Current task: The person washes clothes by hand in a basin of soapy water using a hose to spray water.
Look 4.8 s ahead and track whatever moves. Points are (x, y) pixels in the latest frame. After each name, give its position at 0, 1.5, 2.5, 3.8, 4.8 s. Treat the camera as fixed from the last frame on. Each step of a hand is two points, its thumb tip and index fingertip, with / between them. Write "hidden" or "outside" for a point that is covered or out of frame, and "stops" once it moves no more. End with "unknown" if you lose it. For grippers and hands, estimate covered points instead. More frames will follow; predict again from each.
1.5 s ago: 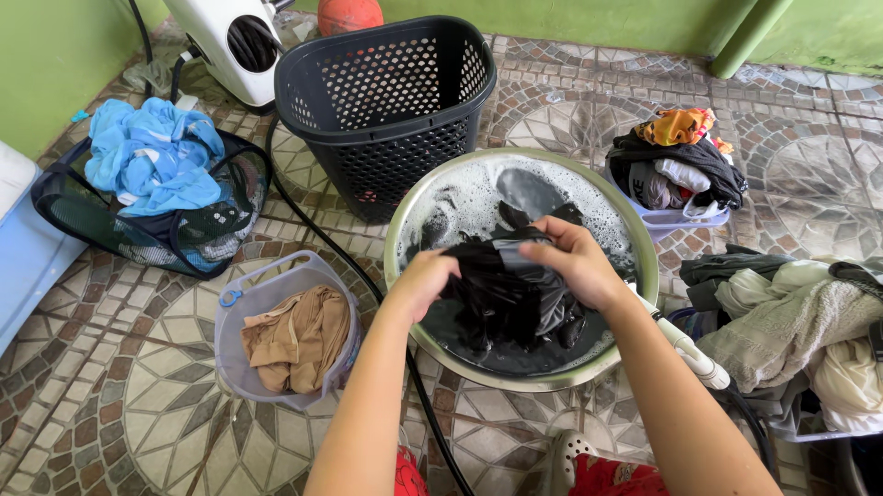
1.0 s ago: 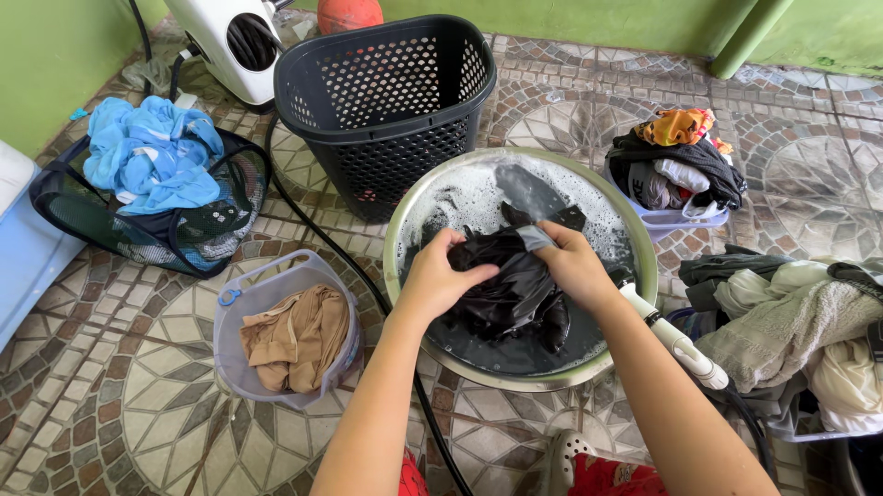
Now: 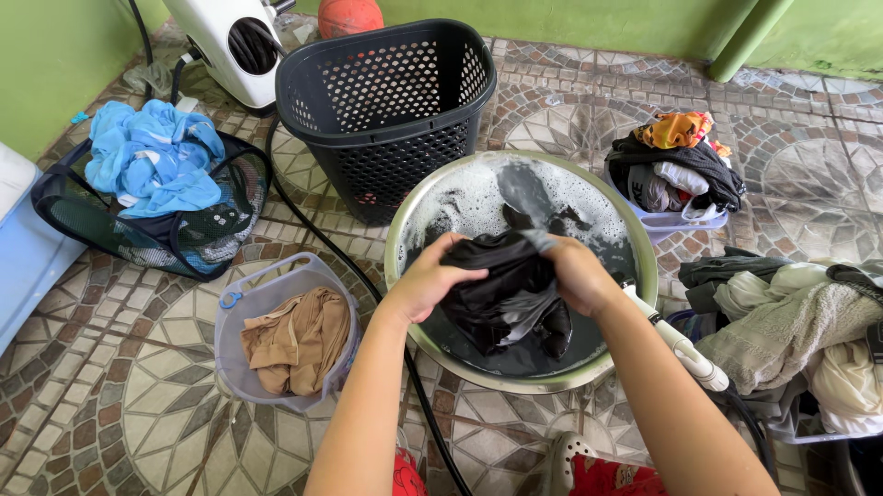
black and gray garment: (502, 285) (475, 269) (525, 267) (498, 261) (478, 261)
left hand: (478, 269)/(478, 250) (476, 254)/(479, 228) (446, 276)/(455, 266) (381, 219)/(399, 219) (474, 273)/(472, 274)
right hand: (538, 243)/(513, 237) (515, 234)/(504, 236) (629, 199)/(623, 183) (600, 209)/(588, 210) (484, 274)/(481, 273)

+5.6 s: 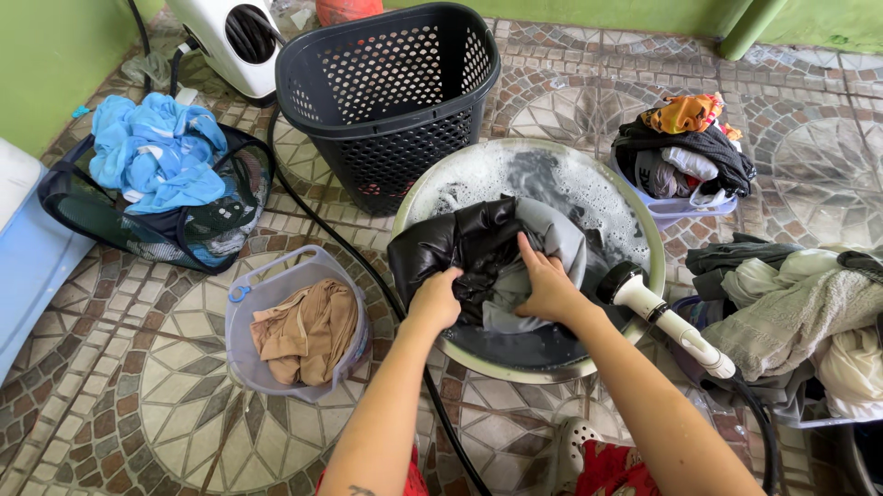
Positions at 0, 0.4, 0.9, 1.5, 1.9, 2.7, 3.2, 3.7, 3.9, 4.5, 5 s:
black and gray garment: (487, 259) (496, 268) (476, 257) (491, 267) (489, 271) (490, 262) (471, 262) (483, 270) (480, 272) (489, 276) (517, 262)
left hand: (446, 301)/(460, 271) (445, 242)/(446, 235) (367, 189)/(385, 188) (457, 250)/(455, 249) (494, 325)/(489, 300) (460, 265)/(464, 257) (498, 266)/(485, 267) (475, 241)/(478, 232) (471, 238)/(480, 217) (464, 244)/(467, 226) (448, 242)/(451, 220)
right hand: (516, 316)/(522, 233) (505, 309)/(511, 286) (626, 222)/(631, 219) (540, 243)/(537, 232) (478, 257)/(466, 252) (549, 279)/(553, 258) (528, 303)/(505, 291) (524, 247)/(525, 223) (517, 248)/(510, 227) (535, 247)/(531, 243) (602, 208)/(598, 205)

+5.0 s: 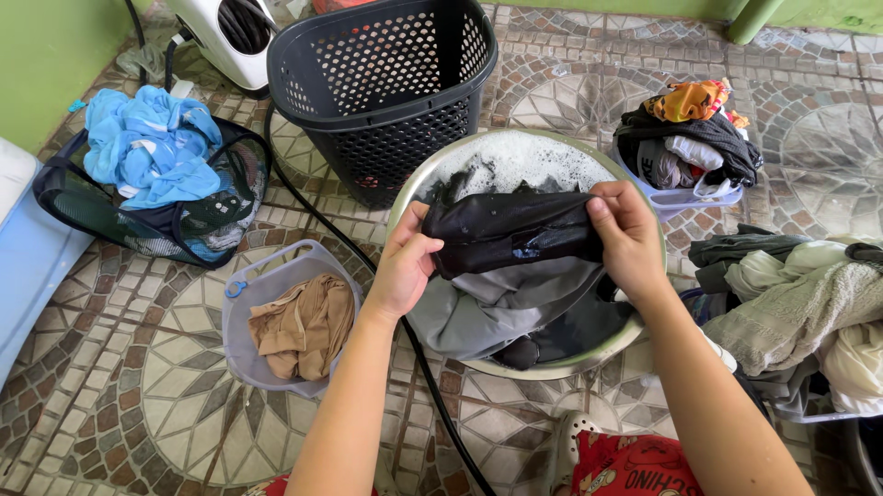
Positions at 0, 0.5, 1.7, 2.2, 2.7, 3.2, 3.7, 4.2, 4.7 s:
black and gray garment: (508, 262) (510, 287) (462, 278) (447, 282) (445, 278) (450, 281) stops
white hose spray nozzle: (715, 353) hidden (570, 249) (419, 245) (398, 241) (389, 243) (383, 245) (385, 241) (372, 242)
left hand: (436, 242)/(439, 219) (452, 259)/(474, 262) (399, 244)/(381, 221) (371, 252)/(353, 233) (374, 252)/(359, 236) (377, 252)/(365, 238) (370, 248)/(371, 241) (382, 253)/(371, 242) (383, 257)/(366, 242)
right hand: (595, 204)/(592, 201) (570, 251)/(559, 231) (580, 282)/(593, 271) (450, 274)/(462, 262) (433, 270)/(446, 257) (426, 271)/(439, 258) (421, 276)/(435, 262) (423, 271)/(435, 255) (415, 272)/(427, 262)

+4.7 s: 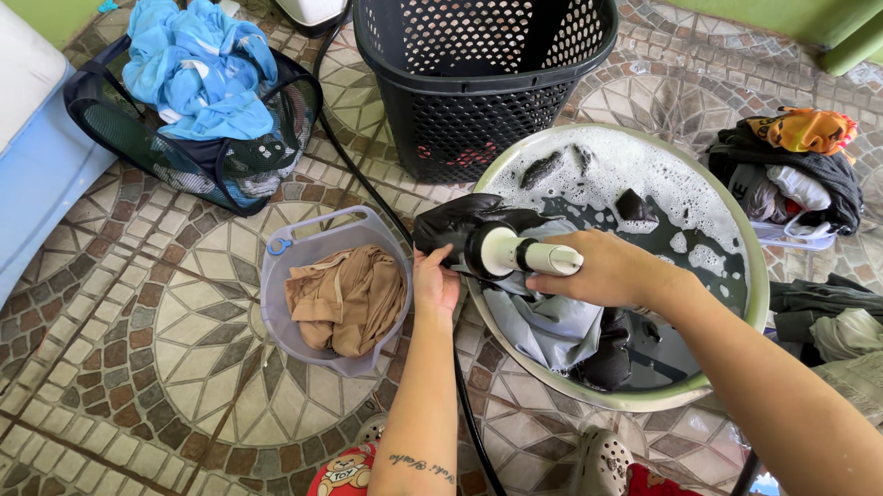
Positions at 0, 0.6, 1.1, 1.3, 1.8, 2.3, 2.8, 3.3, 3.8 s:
black and gray garment: (521, 289) (523, 290) (526, 293) (526, 298) (526, 304) (538, 300) (543, 291) (556, 295) (599, 302)
white hose spray nozzle: (521, 254) (526, 257) (527, 257) (525, 256) (528, 262) (585, 269) (712, 293) (706, 314) (743, 337)
left hand: (449, 248)/(433, 228) (433, 235)/(433, 230) (440, 239)/(436, 231) (425, 235)/(443, 234) (432, 237)/(437, 234) (461, 214)/(496, 212) (469, 208)/(506, 206) (429, 184)/(524, 186) (480, 173)/(603, 188)
right hand: (533, 288)/(540, 277) (536, 291)/(541, 277) (537, 291)/(542, 278) (535, 290)/(542, 278) (540, 300)/(545, 285) (595, 308)/(600, 289) (705, 329)/(743, 319) (731, 390)/(722, 319) (701, 322)/(716, 274)

